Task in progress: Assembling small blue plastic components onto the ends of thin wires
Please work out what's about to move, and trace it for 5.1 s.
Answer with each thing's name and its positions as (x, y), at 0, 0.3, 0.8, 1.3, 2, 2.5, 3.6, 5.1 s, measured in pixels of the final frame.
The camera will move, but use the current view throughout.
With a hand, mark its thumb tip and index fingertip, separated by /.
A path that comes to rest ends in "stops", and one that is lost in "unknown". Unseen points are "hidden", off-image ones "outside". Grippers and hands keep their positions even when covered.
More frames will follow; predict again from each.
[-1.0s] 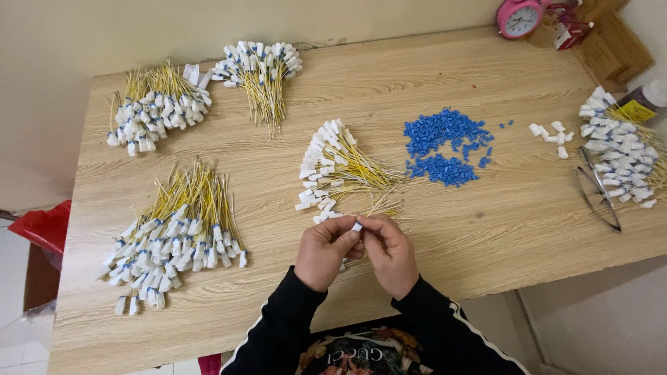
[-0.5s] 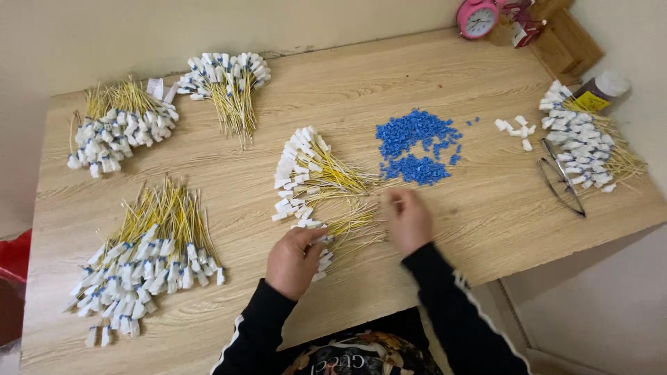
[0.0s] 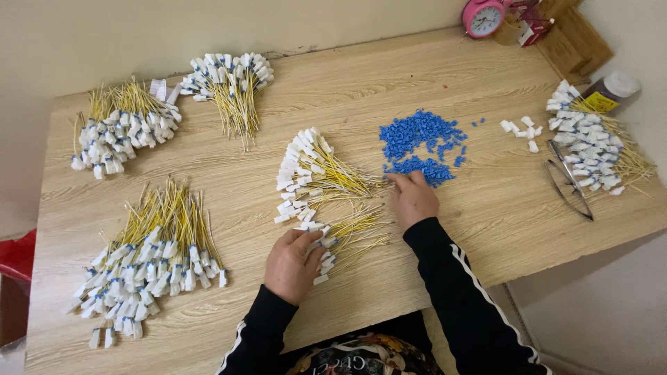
thin wire with white connector: hidden hidden hidden (309, 203) (330, 197) (331, 218) (328, 234) hidden
left hand: (321, 248)/(321, 233) (318, 245)/(318, 233) (279, 223)/(275, 211) (292, 225)/(288, 212) (312, 238)/(314, 224) (327, 241)/(330, 226) (328, 243)/(332, 228) (297, 213)/(299, 201)
right hand: (396, 189)/(387, 181) (408, 190)/(404, 182) (401, 189)/(405, 187) (396, 208)/(398, 201) (326, 232)/(323, 224) (331, 228)/(327, 222) (336, 249)/(327, 230) (419, 201)/(420, 195)

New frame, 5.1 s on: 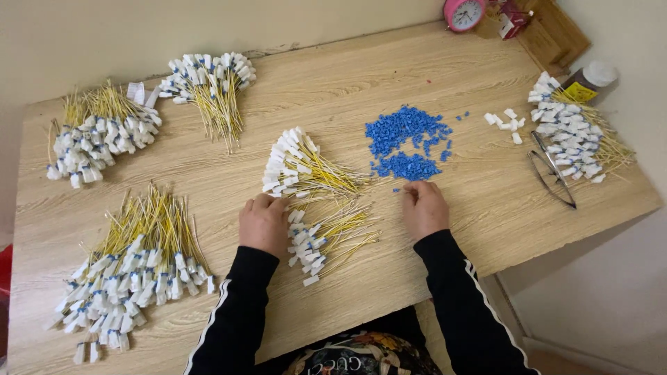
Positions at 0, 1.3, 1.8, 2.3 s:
left hand: (285, 214)/(287, 202) (315, 240)/(317, 226) (320, 240)/(322, 226) (323, 242)/(326, 227)
right hand: (408, 196)/(408, 190) (338, 221)/(332, 222) (331, 230)/(328, 222) (328, 235)/(322, 229)

